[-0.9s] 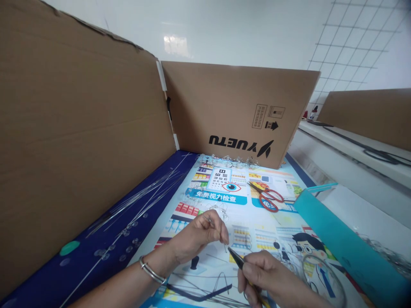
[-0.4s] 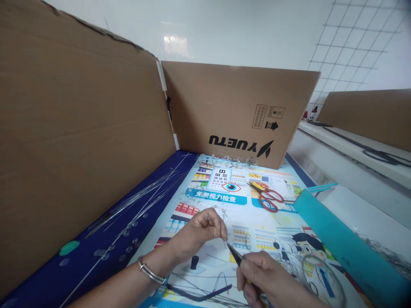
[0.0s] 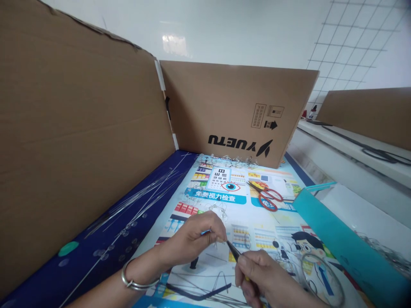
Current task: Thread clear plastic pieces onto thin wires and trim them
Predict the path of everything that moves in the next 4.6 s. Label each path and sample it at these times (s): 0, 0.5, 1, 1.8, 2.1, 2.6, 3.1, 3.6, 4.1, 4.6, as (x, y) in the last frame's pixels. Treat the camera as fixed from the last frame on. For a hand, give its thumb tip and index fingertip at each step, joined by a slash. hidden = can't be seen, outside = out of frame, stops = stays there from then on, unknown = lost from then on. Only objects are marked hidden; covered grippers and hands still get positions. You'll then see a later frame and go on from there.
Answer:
small black pliers with yellow-accented handles: (237, 256) (238, 261) (238, 251) (237, 254) (236, 253) (236, 254) (235, 260) (249, 243) (228, 263) (234, 255)
thin wire with clear plastic pieces: (224, 240) (226, 238) (228, 236) (224, 235) (226, 234) (227, 238) (227, 244) (224, 228) (216, 212) (215, 212)
left hand: (221, 235)/(222, 242) (228, 262)/(228, 268) (221, 233)/(224, 238) (223, 224)/(220, 226) (225, 226)/(222, 227) (226, 229)/(223, 231) (229, 236)/(225, 237) (228, 224)/(225, 226) (216, 205)/(216, 206) (215, 206)/(216, 206)
right hand: (239, 257)/(238, 284) (239, 252)/(234, 281) (239, 254)/(235, 276) (235, 259)/(240, 277) (236, 258)/(240, 276) (235, 260)/(247, 275) (235, 267)/(243, 276) (242, 248)/(249, 258) (230, 268)/(223, 252) (224, 290)/(217, 272)

